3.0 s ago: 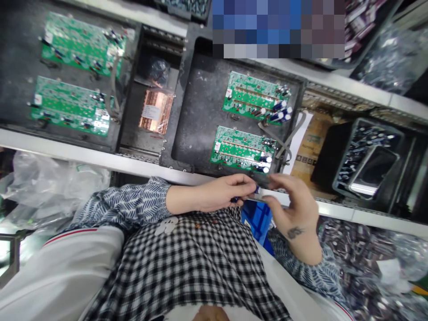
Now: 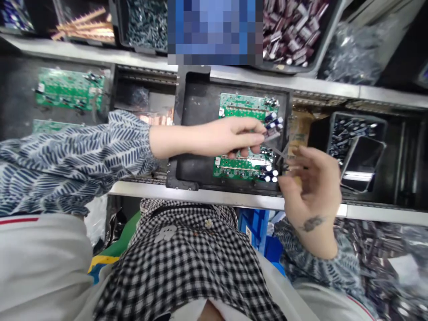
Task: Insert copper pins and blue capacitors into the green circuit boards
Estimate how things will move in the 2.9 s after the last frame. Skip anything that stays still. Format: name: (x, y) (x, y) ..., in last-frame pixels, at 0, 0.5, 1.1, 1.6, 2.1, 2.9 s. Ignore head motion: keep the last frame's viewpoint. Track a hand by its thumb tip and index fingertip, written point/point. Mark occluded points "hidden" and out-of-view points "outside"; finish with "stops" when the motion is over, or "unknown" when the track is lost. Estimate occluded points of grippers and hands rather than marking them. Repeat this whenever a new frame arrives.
black tray with two green circuit boards: (48, 107) (48, 107) (48, 107) (48, 107) (44, 118) (72, 115)
dark brown capacitor: (271, 137) (236, 122) (227, 122) (222, 124) stops
dark brown capacitor: hidden (189, 192) (202, 179) (210, 167) (246, 123) (218, 125)
left hand: (267, 142)/(264, 147) (206, 172)/(199, 180) (214, 157)/(208, 176) (215, 148)/(216, 170) (109, 167)/(112, 153) (147, 188)/(160, 174)
right hand: (274, 176)/(289, 150) (229, 125)/(232, 118) (225, 123)/(226, 122) (216, 144)/(213, 127) (244, 125)/(247, 122) (210, 146)/(216, 112)

